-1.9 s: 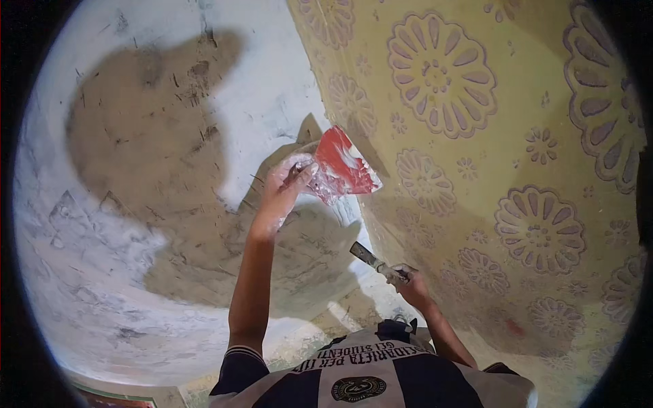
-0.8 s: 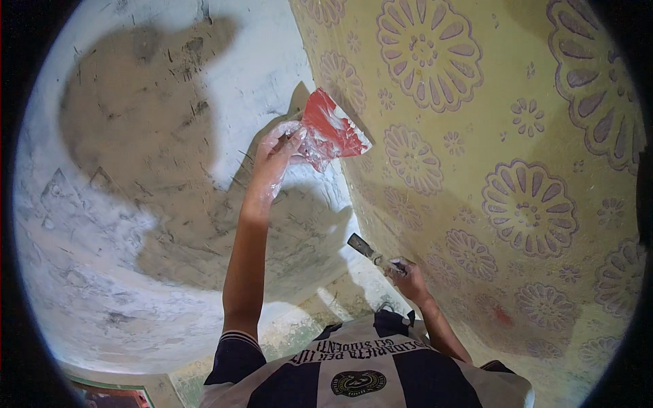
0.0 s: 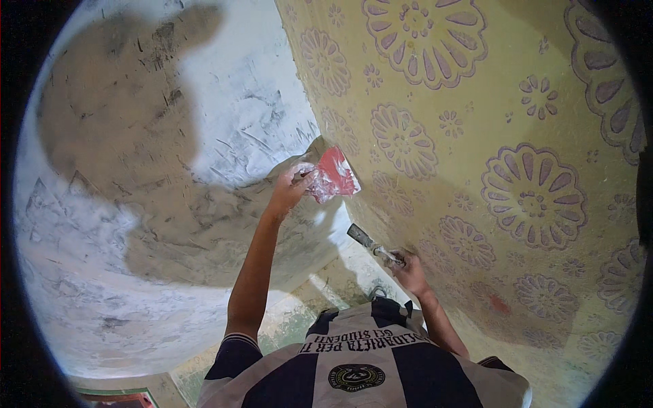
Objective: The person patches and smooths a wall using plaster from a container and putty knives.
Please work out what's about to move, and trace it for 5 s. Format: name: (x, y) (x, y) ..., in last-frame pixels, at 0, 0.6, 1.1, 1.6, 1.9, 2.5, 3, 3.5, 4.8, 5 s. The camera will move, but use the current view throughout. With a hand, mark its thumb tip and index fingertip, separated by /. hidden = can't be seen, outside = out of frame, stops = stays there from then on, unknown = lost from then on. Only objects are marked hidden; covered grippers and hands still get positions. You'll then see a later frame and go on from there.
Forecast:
wide red plastic scraper: (333, 176) (329, 175) (328, 170) (324, 178) (317, 256) (295, 299) (286, 338) (285, 365) outside outside
narrow metal putty knife: (375, 248) (375, 247) (376, 248) (375, 250) (370, 256) (326, 300) (310, 351) (306, 377) outside outside
left hand: (314, 174)/(316, 170) (311, 174)/(314, 170) (307, 171)/(310, 166) (304, 182)/(309, 181) (302, 261)/(307, 265) (286, 306)/(292, 302) (280, 349)/(283, 341) (280, 378)/(285, 368) outside outside
right hand: (387, 265)/(388, 259) (387, 261)/(389, 255) (387, 264)/(388, 256) (389, 266)/(388, 259) (384, 270)/(386, 264) (343, 312)/(341, 307) (329, 364)/(327, 354) (321, 386)/(320, 377) outside outside

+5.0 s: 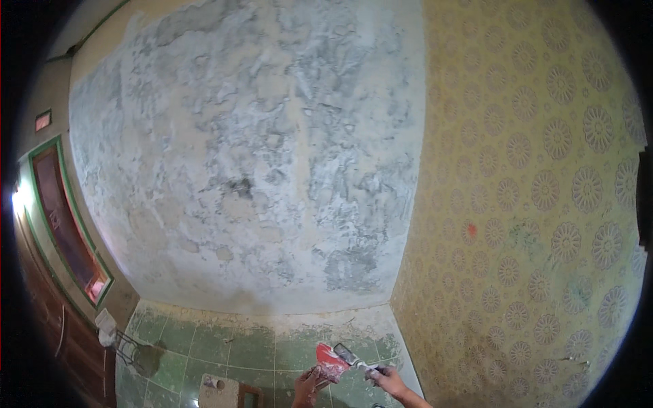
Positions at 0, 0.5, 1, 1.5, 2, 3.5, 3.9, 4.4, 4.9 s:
wide red plastic scraper: (329, 364) (265, 393) (235, 401) (239, 390) (239, 395) (231, 393) (226, 398) outside (217, 394)
narrow metal putty knife: (357, 362) (297, 388) (273, 395) (288, 395) (297, 396) (274, 405) (278, 406) (267, 407) outside
left hand: (316, 368)/(319, 367) (249, 399)/(255, 398) outside/(231, 405) (231, 401)/(233, 396) (229, 406)/(231, 400) outside/(230, 403) outside/(218, 406) outside (204, 406)/(204, 399)
right hand: (371, 373)/(366, 374) (315, 399)/(310, 398) (290, 404)/(289, 401) outside/(304, 407) outside outside outside outside outside

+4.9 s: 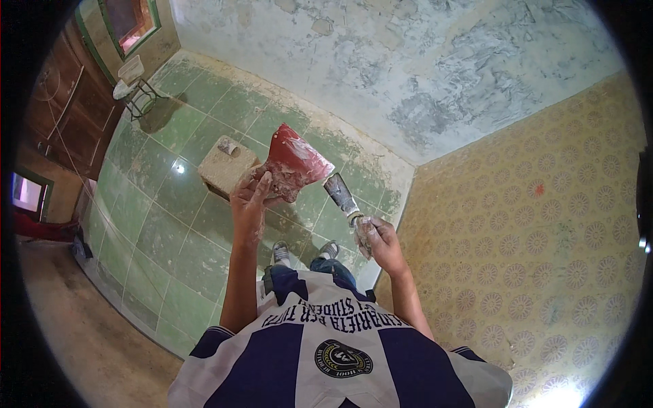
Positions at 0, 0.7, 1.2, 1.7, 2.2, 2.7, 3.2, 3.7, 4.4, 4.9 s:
wide red plastic scraper: (294, 163) (294, 163) (308, 190) (290, 170) (300, 184) (277, 170) (304, 184) (345, 169) (368, 187) (347, 214)
narrow metal putty knife: (351, 211) (350, 206) (344, 200) (342, 207) (337, 203) (337, 201) (349, 188) (379, 195) (398, 206) (382, 218)
left hand: (265, 175)/(267, 166) (266, 174)/(267, 166) (287, 195)/(291, 184) (268, 182)/(269, 172) (278, 192)/(284, 185) (257, 186)/(256, 176) (286, 197)/(287, 188) (332, 186)/(329, 175) (360, 207)/(352, 196) (341, 232)/(334, 223)
right hand: (364, 225)/(357, 229) (363, 219)/(356, 223) (356, 212)/(347, 220) (355, 218)/(348, 225) (347, 212)/(340, 222) (348, 209)/(341, 217) (363, 193)/(354, 202) (394, 198)/(387, 208) (409, 205)/(402, 215) (394, 218)/(388, 227)

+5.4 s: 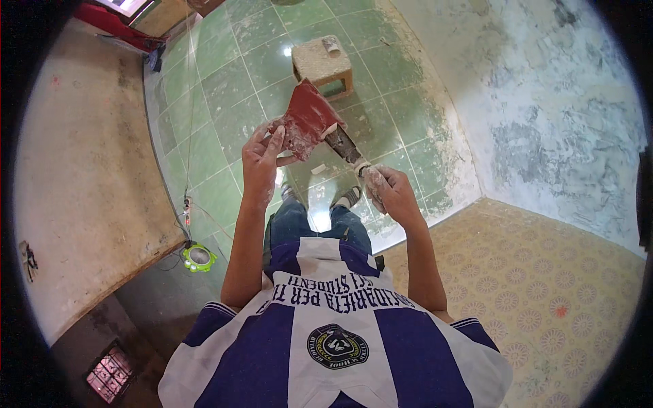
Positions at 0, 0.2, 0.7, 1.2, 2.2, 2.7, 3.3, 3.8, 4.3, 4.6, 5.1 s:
wide red plastic scraper: (307, 121) (245, 114) (145, 125) (152, 71) outside outside outside outside outside outside outside
narrow metal putty knife: (359, 164) (308, 155) (182, 144) (166, 85) outside outside outside outside outside outside outside
left hand: (280, 129)/(285, 121) (219, 129)/(225, 119) (135, 144)/(141, 131) (143, 94)/(146, 82) (146, 1)/outside outside outside outside outside outside outside
right hand: (372, 172)/(364, 178) (319, 162)/(316, 170) (186, 143)/(194, 155) (170, 80)/(175, 94) outside outside outside outside outside outside outside

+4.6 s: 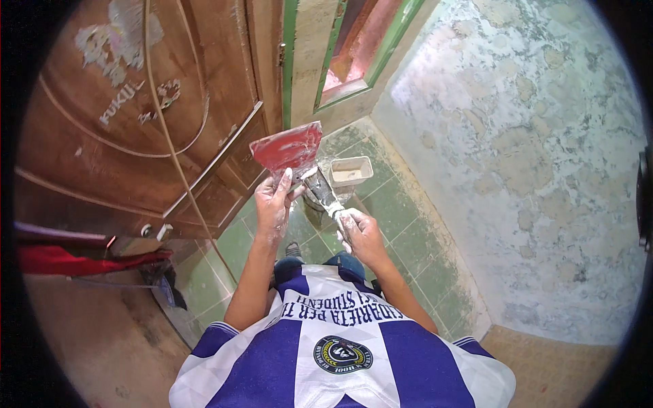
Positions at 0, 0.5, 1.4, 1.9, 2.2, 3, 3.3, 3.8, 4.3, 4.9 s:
wide red plastic scraper: (289, 153) (318, 164) (298, 156) (301, 165) (303, 172) (309, 179) (313, 182) (297, 166) (307, 173) (301, 173)
narrow metal putty knife: (333, 206) (352, 168) (337, 189) (350, 190) (344, 192) (341, 191) (350, 203) (352, 201) (341, 206) (336, 214)
left hand: (288, 175)/(291, 167) (314, 175)/(319, 168) (290, 172)/(294, 165) (293, 179)/(294, 178) (291, 187)/(293, 184) (299, 187)/(297, 176) (296, 187)/(297, 176) (284, 177)/(281, 168) (293, 182)/(290, 172) (279, 181)/(283, 173)
right hand: (343, 217)/(336, 221) (360, 182)/(346, 185) (347, 199)/(339, 205) (358, 201)/(349, 208) (353, 201)/(346, 209) (351, 200)/(342, 206) (359, 212)/(352, 219) (363, 211)/(356, 219) (352, 215)/(346, 223) (348, 222)/(342, 228)

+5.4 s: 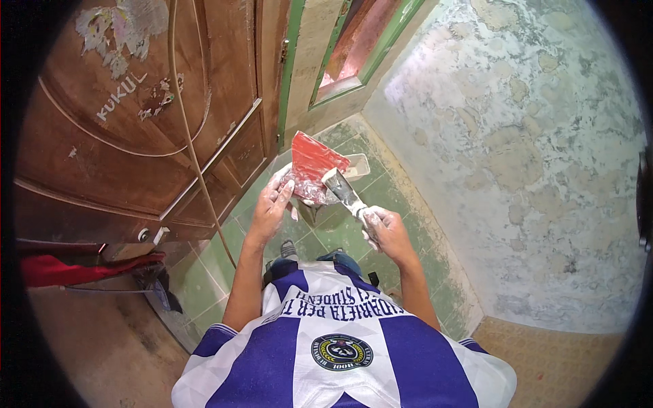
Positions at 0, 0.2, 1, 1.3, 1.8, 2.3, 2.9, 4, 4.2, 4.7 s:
wide red plastic scraper: (313, 168) (321, 172) (333, 166) (348, 164) (413, 144) (462, 145) (447, 131) (459, 158) (455, 151) (457, 140)
narrow metal putty knife: (354, 204) (348, 210) (367, 179) (385, 171) (444, 160) (478, 168) (464, 182) (475, 170) (470, 174) (473, 190)
left hand: (293, 183)/(296, 166) (298, 189)/(304, 176) (321, 186)/(316, 173) (336, 176)/(335, 169) (401, 162)/(409, 150) (449, 164)/(458, 157) (439, 155)/(447, 152) (446, 171)/(453, 170) stops
right hand: (366, 213)/(359, 222) (360, 215)/(354, 224) (380, 197)/(371, 185) (397, 188)/(388, 176) (449, 181)/(447, 169) (480, 184)/(478, 169) (476, 193)/(465, 193) (481, 184)/(478, 175) (476, 190)/(477, 180) (484, 199)/(474, 199)

